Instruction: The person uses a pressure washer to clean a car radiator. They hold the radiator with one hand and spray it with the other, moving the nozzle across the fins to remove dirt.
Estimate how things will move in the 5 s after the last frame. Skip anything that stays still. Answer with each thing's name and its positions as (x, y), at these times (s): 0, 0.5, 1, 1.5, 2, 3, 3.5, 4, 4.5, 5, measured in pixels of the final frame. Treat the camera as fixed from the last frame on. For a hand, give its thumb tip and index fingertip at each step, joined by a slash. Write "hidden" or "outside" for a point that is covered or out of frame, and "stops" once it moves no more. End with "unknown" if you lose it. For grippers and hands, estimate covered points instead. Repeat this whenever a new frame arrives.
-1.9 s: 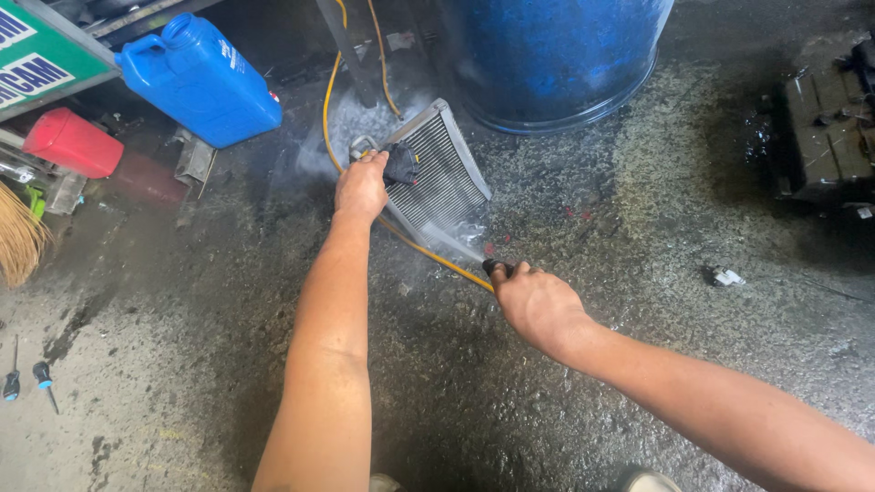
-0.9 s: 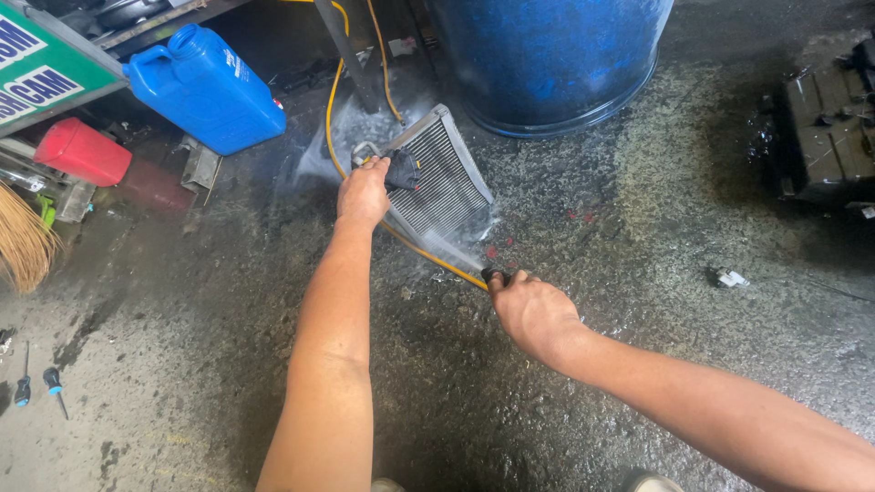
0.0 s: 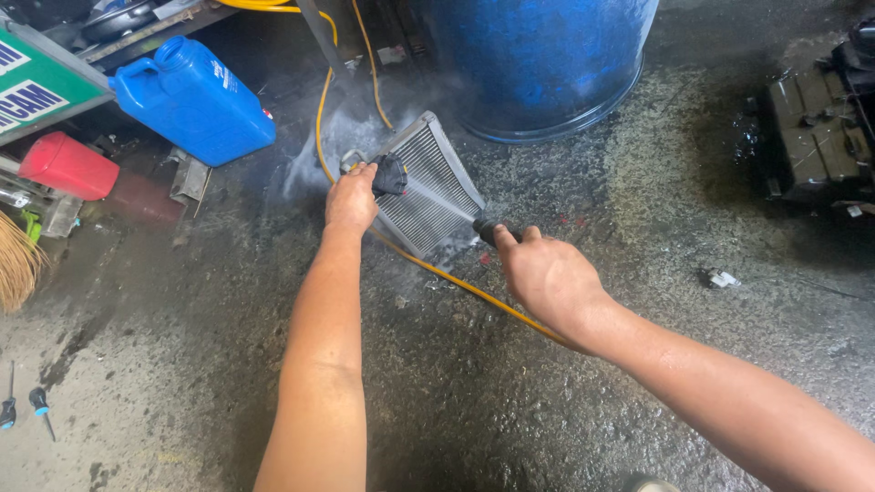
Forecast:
black pressure washer nozzle with yellow hose: (488, 231) (504, 213) (510, 206) (520, 200) (529, 217) (535, 230) (537, 232) (538, 235) (532, 244) (530, 244)
right hand: (527, 257)/(505, 219) (541, 234)/(525, 201) (533, 229)/(532, 195) (545, 224)/(540, 191) (560, 236)/(547, 212) (557, 245)/(547, 230) (558, 246)/(545, 232) (560, 247)/(553, 238) (554, 255)/(547, 243) (555, 257)/(545, 244)

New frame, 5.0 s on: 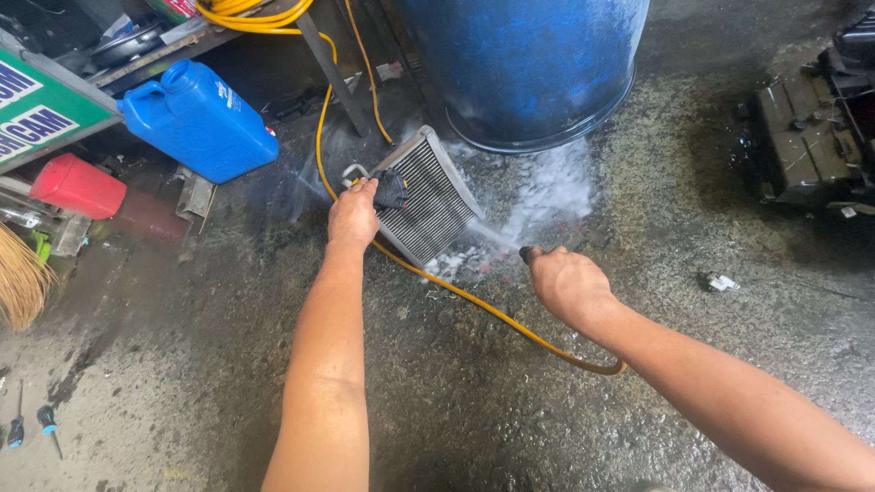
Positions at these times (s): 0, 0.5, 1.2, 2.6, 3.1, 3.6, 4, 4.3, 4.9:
black pressure washer nozzle with yellow hose: (529, 254) (527, 257) (509, 274) (529, 255) (526, 249) (518, 237) (515, 229) (513, 223) (511, 214)
right hand: (553, 266)/(544, 254) (546, 266)/(540, 254) (531, 281)/(523, 272) (548, 265)/(541, 254) (553, 259)/(538, 239) (551, 259)/(532, 230) (551, 254)/(531, 219) (548, 251)/(528, 213) (534, 239)/(527, 206)

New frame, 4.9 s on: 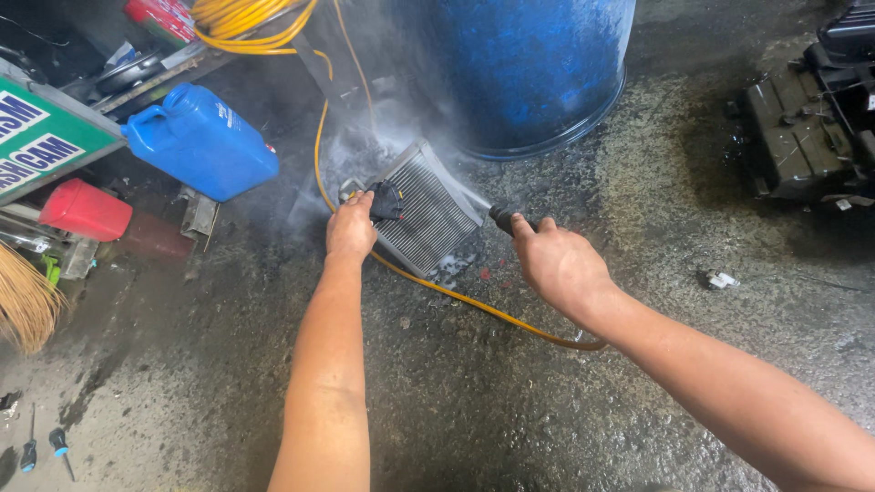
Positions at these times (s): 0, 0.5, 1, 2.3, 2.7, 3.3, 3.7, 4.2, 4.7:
black pressure washer nozzle with yellow hose: (505, 219) (510, 225) (519, 242) (506, 221) (500, 229) (508, 220) (509, 216) (501, 227) (490, 239)
right hand: (528, 242)/(520, 210) (542, 249)/(525, 214) (547, 256)/(530, 233) (535, 241)/(524, 212) (520, 247)/(516, 220) (526, 238)/(528, 212) (525, 236)/(528, 208) (520, 244)/(520, 217) (511, 262)/(505, 230)

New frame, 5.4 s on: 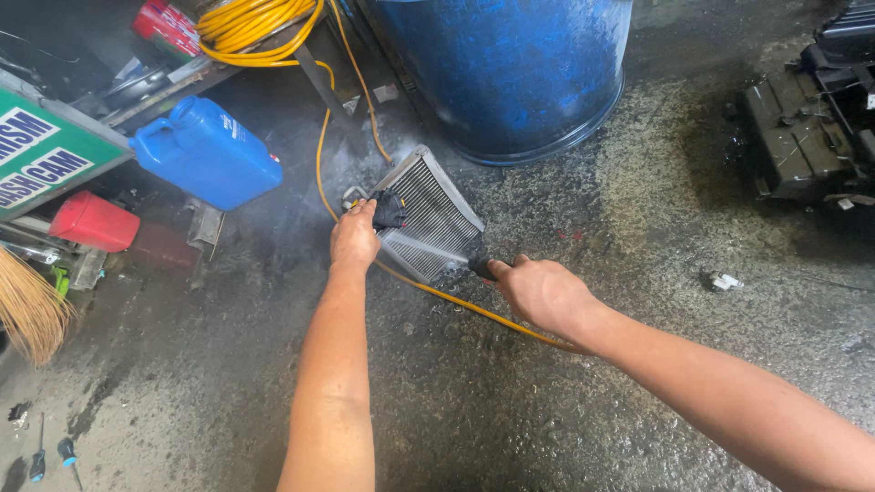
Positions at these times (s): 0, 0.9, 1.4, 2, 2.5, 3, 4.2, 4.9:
right hand: (504, 283)/(493, 256) (521, 290)/(499, 258) (519, 284)/(499, 256) (522, 284)/(500, 255) (525, 284)/(501, 252) (524, 287)/(499, 255) (516, 301)/(489, 272) (518, 297)/(491, 269)

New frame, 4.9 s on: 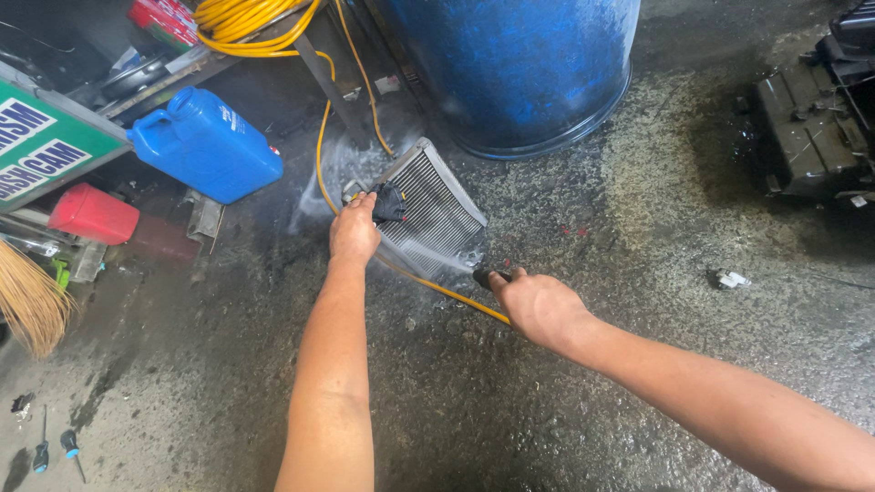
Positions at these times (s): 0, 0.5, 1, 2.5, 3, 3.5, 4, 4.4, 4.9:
black pressure washer nozzle with yellow hose: (485, 277) (495, 289) (496, 283) (500, 222) (497, 227) (492, 232) (484, 241) (479, 246) (508, 217)
right hand: (522, 292)/(494, 264) (524, 302)/(501, 280) (527, 299)/(501, 273) (533, 239)/(516, 206) (536, 249)/(513, 211) (530, 253)/(506, 216) (508, 263)/(497, 227) (506, 269)/(493, 237) (532, 237)/(523, 201)

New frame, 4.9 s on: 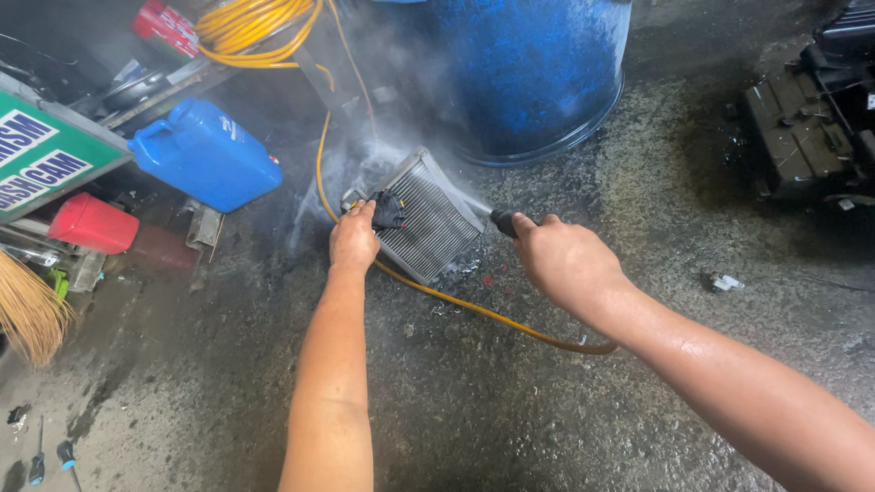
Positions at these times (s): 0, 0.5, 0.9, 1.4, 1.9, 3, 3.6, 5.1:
black pressure washer nozzle with yellow hose: (506, 223) (510, 240) (515, 246) (518, 254) (522, 259) (509, 249) (504, 235) (501, 222)
right hand: (530, 242)/(520, 207) (541, 256)/(527, 231) (546, 262)/(534, 244) (539, 264)/(530, 254) (543, 272)/(537, 261) (536, 265)/(523, 244) (534, 259)/(517, 226) (540, 250)/(515, 206)

